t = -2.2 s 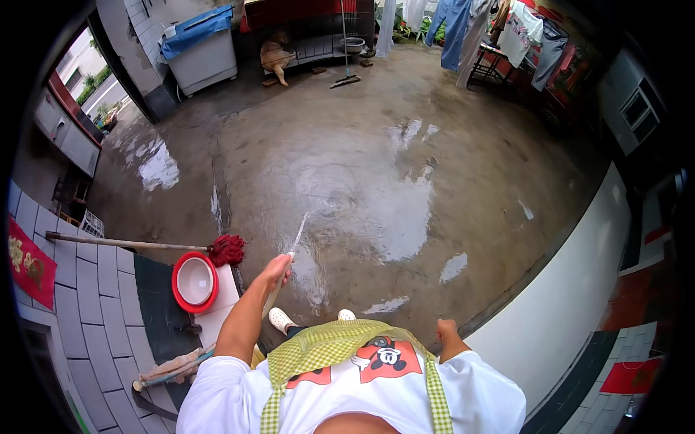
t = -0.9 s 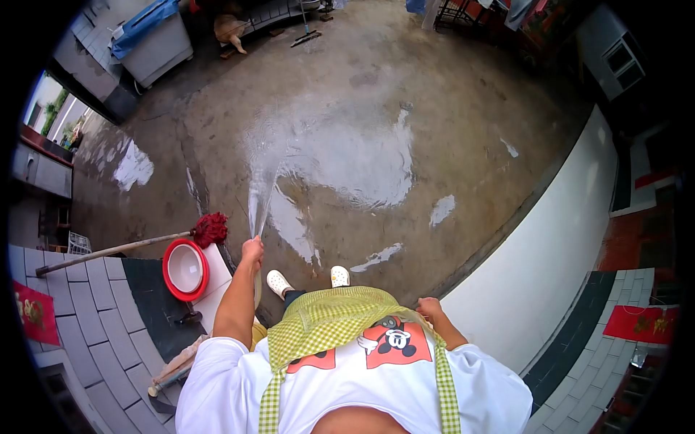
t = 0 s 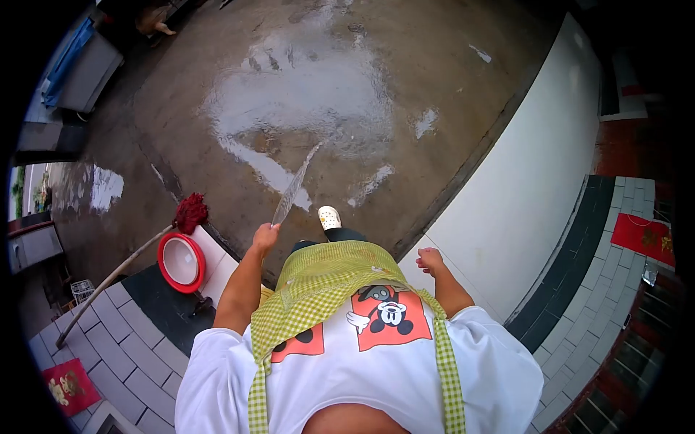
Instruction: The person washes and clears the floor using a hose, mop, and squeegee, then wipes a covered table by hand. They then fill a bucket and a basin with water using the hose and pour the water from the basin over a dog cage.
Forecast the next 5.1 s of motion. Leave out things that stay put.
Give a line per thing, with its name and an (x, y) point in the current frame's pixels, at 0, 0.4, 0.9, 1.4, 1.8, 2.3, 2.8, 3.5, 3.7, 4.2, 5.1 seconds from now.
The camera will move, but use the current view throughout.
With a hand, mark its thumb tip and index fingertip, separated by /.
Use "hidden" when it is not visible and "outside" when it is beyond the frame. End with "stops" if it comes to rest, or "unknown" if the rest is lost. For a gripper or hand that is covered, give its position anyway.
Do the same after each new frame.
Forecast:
blue and translucent water hose: (263, 266) (270, 287) (263, 314) (235, 351) (243, 341) (239, 350) (227, 343) (223, 340) (222, 341) (223, 342) (226, 349)
left hand: (277, 225)/(274, 231) (297, 255)/(290, 259) (294, 268)/(291, 277) (281, 260)/(280, 266) (265, 232)/(271, 240) (249, 231)/(256, 239) (221, 219)/(230, 225) (205, 213)/(208, 215) (203, 213)/(205, 215) (208, 214)/(210, 216) (223, 220)/(225, 224)
right hand: (418, 251)/(419, 254) (407, 284)/(406, 287) (406, 314)/(405, 315) (428, 311)/(426, 312) (443, 288)/(441, 288) (435, 286)/(435, 289) (427, 280)/(427, 284) stops

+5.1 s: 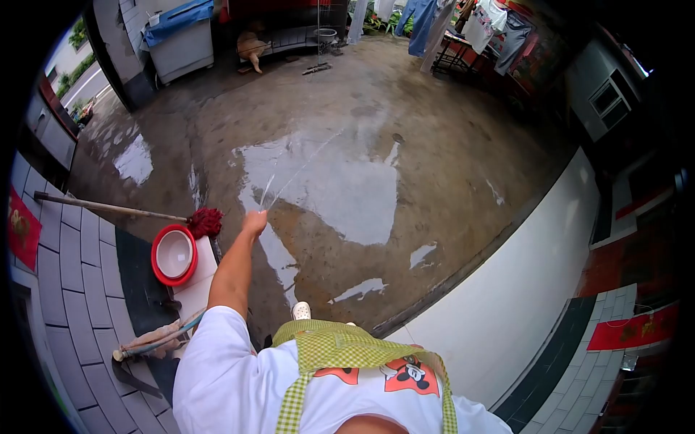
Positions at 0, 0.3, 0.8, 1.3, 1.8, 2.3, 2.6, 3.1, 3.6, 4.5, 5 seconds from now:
blue and translucent water hose: (195, 322) (197, 322) (183, 332) (237, 300) (253, 308) (228, 319) (225, 322) (225, 317) (204, 337) (202, 324) (215, 309)
left hand: (265, 211)/(261, 219) (274, 214)/(269, 220) (267, 217)/(264, 222) (265, 222)/(260, 231) (287, 256)/(282, 264) (271, 259)/(271, 269) (262, 248)/(266, 258) (241, 234)/(248, 242) (187, 309)/(191, 304) (189, 290)/(194, 284) (114, 357)/(124, 371)
right hand: (402, 347)/(402, 352) (401, 348)/(401, 353) (401, 347)/(398, 350) (395, 346)/(393, 349) (387, 352)/(386, 356) (363, 313)/(363, 316) (334, 279)/(336, 281) (261, 271)/(261, 272) (204, 308)/(208, 300) (199, 287)/(207, 282) (229, 243)/(231, 247)

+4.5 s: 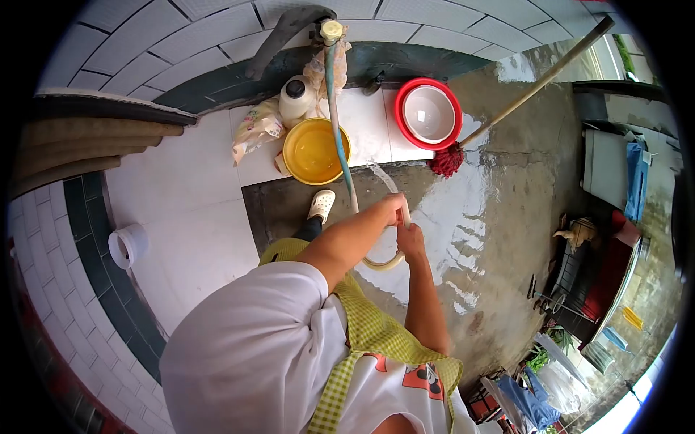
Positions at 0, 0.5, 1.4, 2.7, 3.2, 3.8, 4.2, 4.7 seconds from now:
blue and translucent water hose: (352, 193) (359, 208) (374, 199) (393, 186) (390, 191) (398, 194) (427, 191) (418, 154)
cream faucet knob: (331, 29) (333, 31) (341, 32) (324, 28) (325, 27) (339, 29) (328, 27) (346, 27)
left hand: (399, 193)/(404, 205) (334, 26)/(304, 31) (350, 31)/(329, 24) (332, 29)/(312, 22) (333, 29)/(312, 18) (334, 39)/(338, 20) (337, 27)/(321, 21) (347, 34)/(339, 23)
right hand: (401, 227)/(402, 232) (430, 266)/(425, 267) (454, 271)/(445, 269) (490, 234)/(484, 235) (491, 232)/(487, 231) (506, 252)/(500, 249) (524, 276)/(515, 277) (520, 177)/(508, 176)

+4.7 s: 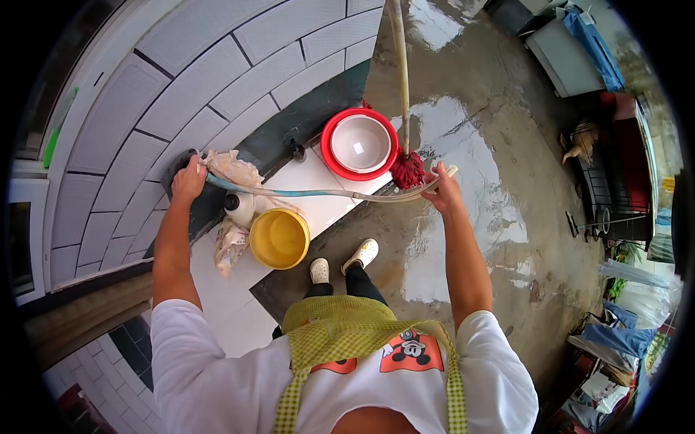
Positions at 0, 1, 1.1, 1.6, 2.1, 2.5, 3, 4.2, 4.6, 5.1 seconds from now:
blue and translucent water hose: (354, 195) (313, 168) stops
yellow plastic basin: (279, 239) (279, 239) (279, 239) (306, 243) (337, 212) (315, 194) stops
left hand: (202, 168)/(194, 162) (203, 168)/(193, 163) (203, 167)/(193, 164) (203, 167)/(194, 166) (203, 166)/(195, 163) (207, 165)/(198, 164) (206, 170)/(194, 156) (481, 222)/(469, 218) (577, 201)/(574, 200) (566, 232)/(564, 233)
right hand: (440, 162)/(432, 168) (364, 266)/(367, 269) (334, 260)/(338, 261) (335, 240)/(337, 236) (365, 217)/(367, 209) (353, 206)/(358, 197) (418, 290)/(421, 290) (529, 316)/(527, 316) (525, 328)/(520, 330) (596, 277)/(593, 279)

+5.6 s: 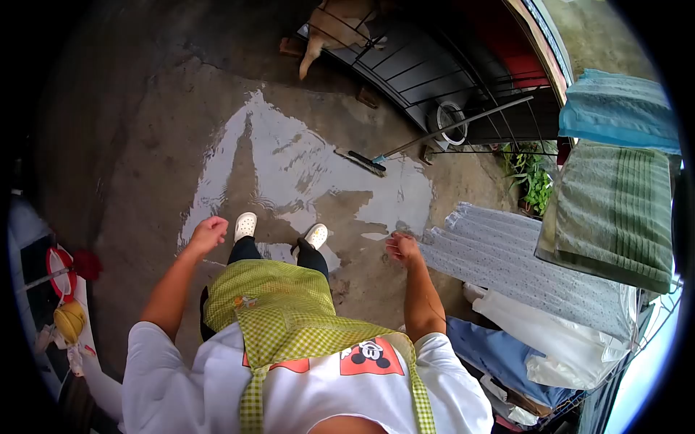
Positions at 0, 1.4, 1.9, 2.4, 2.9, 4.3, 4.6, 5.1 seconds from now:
long-handled floor squeegee: (445, 129) (366, 242) (360, 304) (412, 191) (381, 303) (355, 251) (336, 216) (318, 252)
left hand: (224, 225)/(225, 228) (237, 300)/(237, 303) (222, 277)/(223, 280) (266, 316)/(266, 319) (261, 314)/(261, 318) (241, 340)/(242, 341) (214, 336)/(216, 336) (186, 344)/(187, 343)
right hand: (394, 233)/(390, 236) (378, 289)/(378, 294) (370, 368)/(371, 375) (422, 250)/(418, 262) (382, 350)/(379, 360) (373, 293)/(373, 304) (338, 253)/(335, 266) (340, 339)/(345, 341)

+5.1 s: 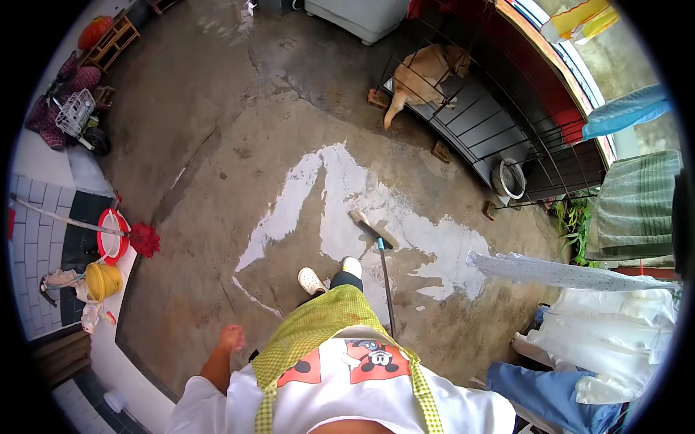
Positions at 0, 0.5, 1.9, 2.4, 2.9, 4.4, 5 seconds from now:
long-handled floor squeegee: (387, 282) (390, 185) outside outside outside outside outside
left hand: (241, 328)/(241, 329) (234, 257)/(232, 260) (223, 50)/(222, 52) (237, 71)/(236, 72) (238, 70)/(239, 72) (219, 130)/(221, 133) (233, 60)/(234, 64)
right hand: (403, 354)/(405, 360) (382, 211)/(380, 218) outside outside outside (235, 8)/(246, 11) outside

